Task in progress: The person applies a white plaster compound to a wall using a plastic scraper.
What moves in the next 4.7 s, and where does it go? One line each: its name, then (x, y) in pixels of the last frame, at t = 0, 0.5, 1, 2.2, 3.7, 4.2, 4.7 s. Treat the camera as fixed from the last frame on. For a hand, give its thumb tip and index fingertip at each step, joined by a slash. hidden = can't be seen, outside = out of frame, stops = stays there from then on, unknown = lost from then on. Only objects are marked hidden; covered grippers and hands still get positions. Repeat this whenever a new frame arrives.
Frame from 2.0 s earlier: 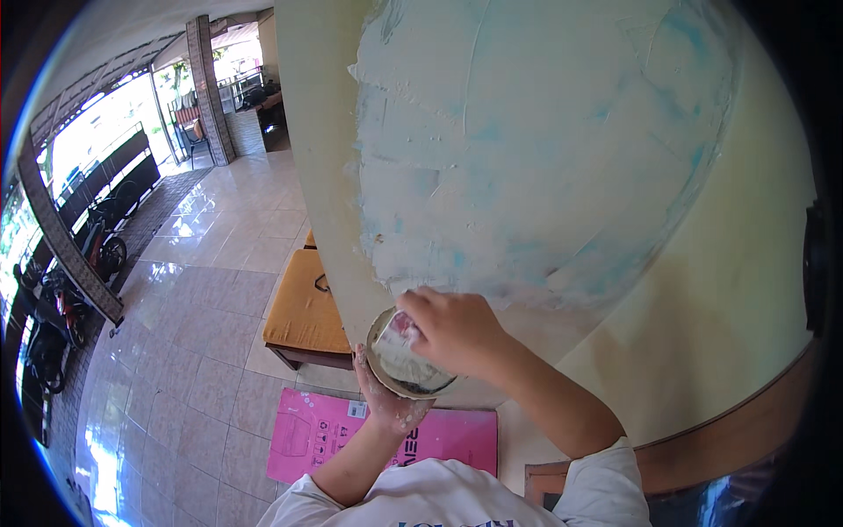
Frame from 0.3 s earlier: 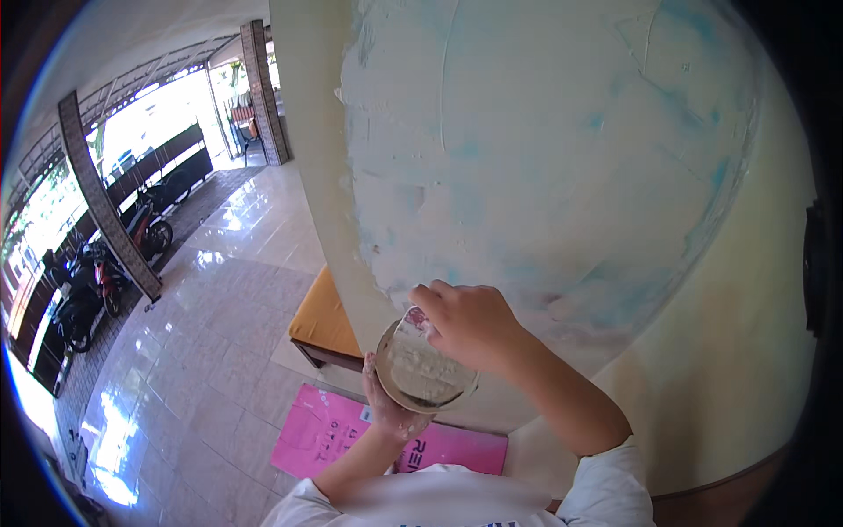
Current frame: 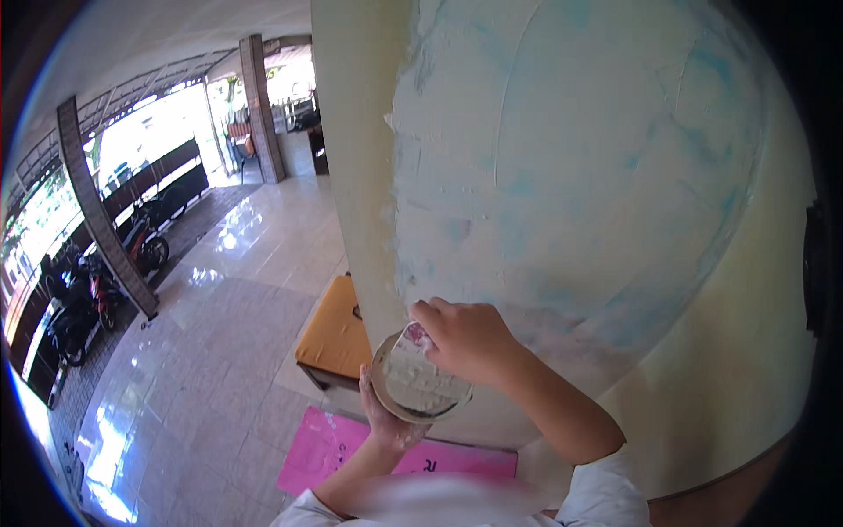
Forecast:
round plaster container: (419, 379) (373, 348) (372, 335) (375, 342) (406, 343) (449, 355) (493, 368)
red plastic scraper: (415, 345) (384, 335) (409, 334) outside outside (726, 46) hidden
left hand: (361, 368)/(405, 346) (315, 338)/(363, 319) (310, 319)/(366, 300) (310, 323)/(358, 307) (363, 330)/(396, 309) (393, 345)/(430, 326) (438, 351)/(477, 341)
right hand: (435, 344)/(426, 313) (407, 350)/(401, 320) (421, 340)/(442, 336) outside outside unknown

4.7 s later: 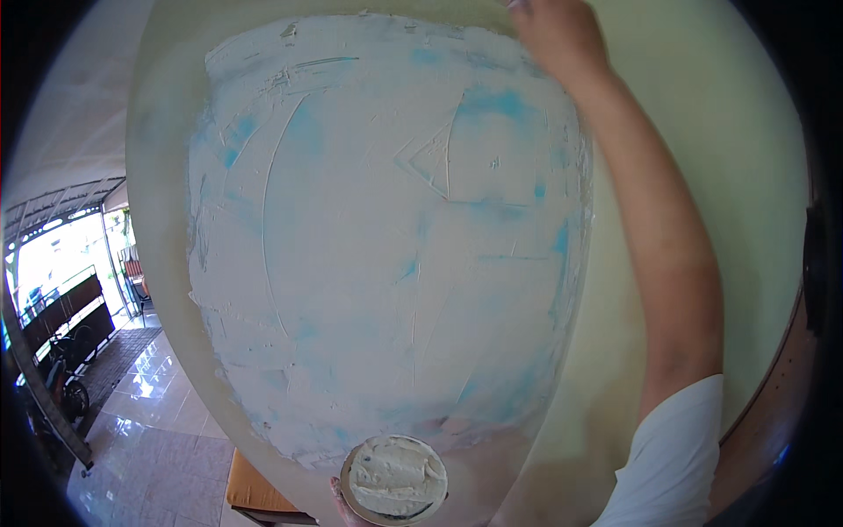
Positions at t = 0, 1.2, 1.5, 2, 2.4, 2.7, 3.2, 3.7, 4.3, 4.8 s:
round plaster container: (394, 481) (328, 499) (320, 502) (287, 504) (287, 503) (278, 501) (267, 495) (276, 497) (353, 495) (400, 483)
red plastic scraper: (516, 5) (445, 89) (315, 86) (313, 109) (315, 86) (260, 142) (223, 183) (243, 330) (419, 469) (443, 464)
left hand: (331, 481)/(371, 461) (267, 489)/(311, 473) (259, 489)/(301, 477) (227, 489)/(267, 477) (228, 498)/(261, 477) (225, 498)/(256, 475) (212, 484)/(249, 467) (234, 498)/(263, 474) (292, 485)/(340, 469) (347, 481)/(393, 461)
right hand: (515, 15)/outside (468, 102)/(448, 68) (345, 112)/(325, 86) (337, 136)/(311, 107) (329, 111)/(312, 87) (282, 151)/(263, 129) (242, 194)/(218, 177) (258, 369)/(232, 348) (440, 478)/(435, 459) (462, 462)/(457, 440)

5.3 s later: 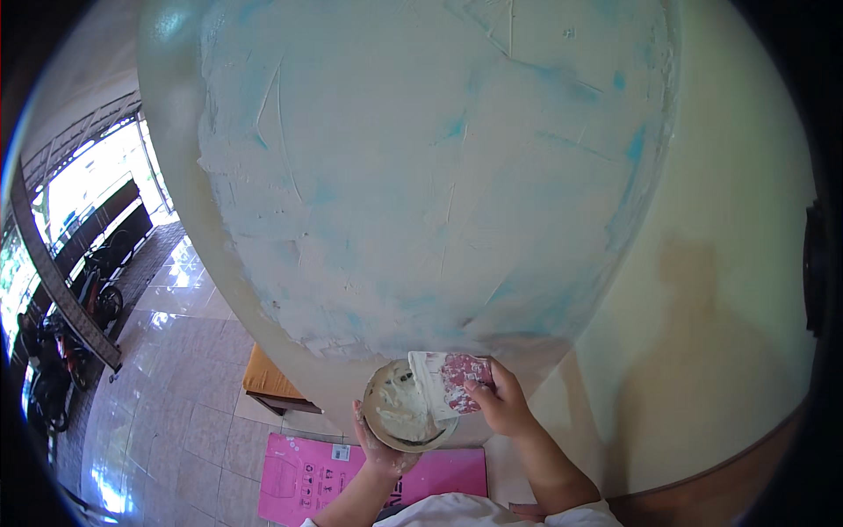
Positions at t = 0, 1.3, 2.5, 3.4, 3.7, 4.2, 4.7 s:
round plaster container: (406, 407) (316, 409) (338, 413) (378, 412) (382, 410) (385, 412) (362, 416)
red plastic scraper: (448, 382) (406, 341) (524, 111) (526, 297) (500, 383) (513, 371) (488, 365)
left hand: (352, 401)/(398, 380) (261, 408)/(298, 385) (338, 445)/(309, 394) (318, 406)/(358, 384) (321, 406)/(360, 384) (325, 407)/(365, 384) (328, 431)/(335, 394)
right hand: (464, 385)/(461, 369) (422, 360)/(422, 340) (534, 161)/(521, 119) (519, 325)/(517, 298) (498, 403)/(494, 385) (528, 377)/(538, 349) (505, 370)/(507, 355)

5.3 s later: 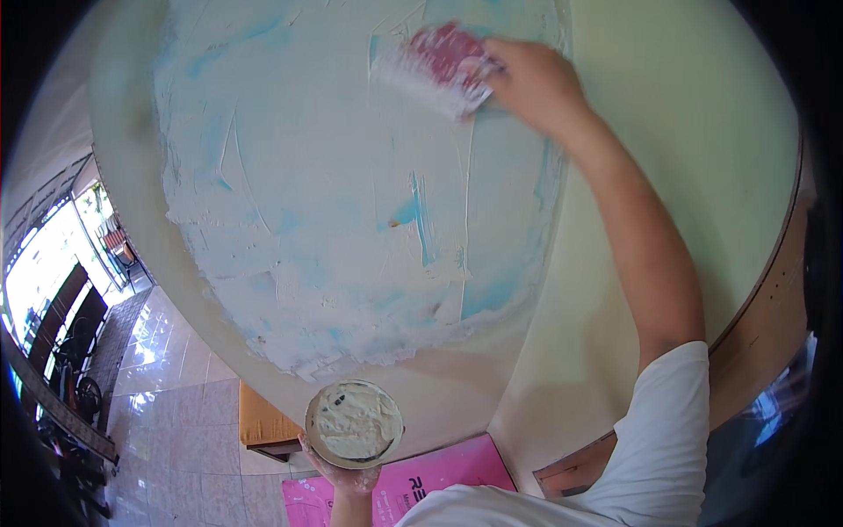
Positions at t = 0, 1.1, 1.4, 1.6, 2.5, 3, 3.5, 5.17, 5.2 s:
red plastic scraper: (435, 70) (452, 276) (522, 87) (559, 161) (472, 337) (448, 331) (416, 321) (472, 334) (471, 329)
left hand: (300, 439)/(326, 404) (302, 427)/(329, 395) (306, 425)/(330, 390) (306, 420)/(337, 390) (310, 418)/(340, 394) (315, 415)/(344, 394) (315, 417)/(344, 393) (314, 431)/(331, 404) (311, 430)/(332, 403)
right hand: (485, 86)/(489, 77) (483, 249)/(484, 243) (549, 116)/(552, 112) (575, 184)/(584, 163) (477, 343)/(477, 339) (449, 340)/(452, 338) (426, 332)/(424, 330) (476, 336)/(472, 334) (478, 331)/(474, 329)

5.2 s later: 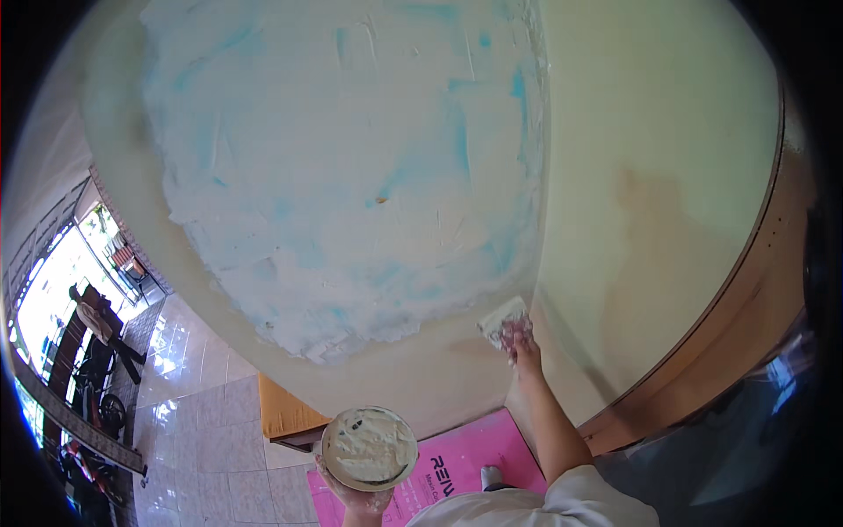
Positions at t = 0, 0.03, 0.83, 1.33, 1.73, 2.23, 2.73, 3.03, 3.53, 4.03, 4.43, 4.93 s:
round plaster container: (369, 448) (368, 449) (368, 444) (370, 442) (369, 442) (374, 444) (375, 443) (377, 441) (361, 449) (333, 460) (332, 456) (342, 457)
red plastic scraper: (506, 324) (505, 318) (466, 401) (415, 392) (416, 409) (421, 416) (432, 422) (417, 447) (348, 439) (323, 461) (314, 462) (327, 448)
left hand: (317, 464)/(338, 427) (314, 462)/(339, 426) (313, 453)/(344, 422) (315, 455)/(344, 422) (317, 458)/(343, 424) (323, 464)/(347, 425) (326, 464)/(349, 426) (335, 468)/(352, 429) (319, 478)/(336, 439) (290, 471)/(314, 440) (286, 464)/(313, 439) (294, 463)/(323, 436)
right hand: (511, 327)/(506, 324) (514, 322)/(508, 319) (477, 405)/(474, 400) (444, 402)/(442, 389) (441, 417)/(448, 406) (440, 423)/(432, 385) (465, 421)/(436, 413) (445, 445)/(428, 441) (389, 455)/(370, 447) (360, 465)/(337, 453) (347, 470)/(330, 455) (350, 461)/(339, 444)

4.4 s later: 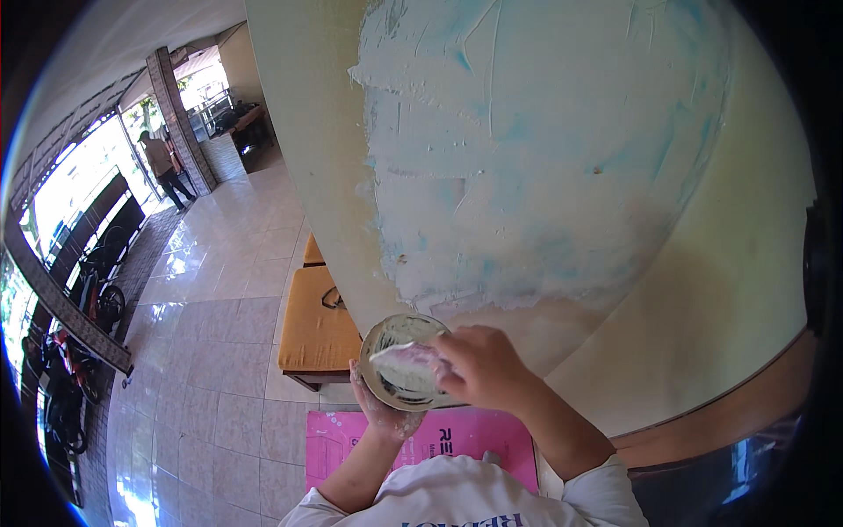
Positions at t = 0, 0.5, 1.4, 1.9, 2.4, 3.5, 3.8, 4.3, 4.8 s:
round plaster container: (406, 362) (417, 366) (457, 346) (464, 337) stops
red plastic scraper: (406, 357) (425, 342) (525, 302) (564, 278) (645, 155) (571, 155) (615, 135) (616, 137) (610, 165)
left hand: (347, 365)/(390, 340) (359, 364)/(401, 339) (396, 345)/(440, 313) (399, 343)/(441, 306) (403, 351)/(441, 311) (405, 351)/(436, 318) (409, 356)/(438, 321) (414, 346)/(446, 313) (399, 341)/(439, 313)
right hand: (440, 372)/(431, 349) (446, 361)/(443, 338) (541, 318)/(545, 302) (581, 292)/(582, 275) (647, 190)/(643, 163) (601, 160)/(610, 151) (640, 147)/(651, 144) (649, 142)/(653, 135) (641, 165)/(645, 153)

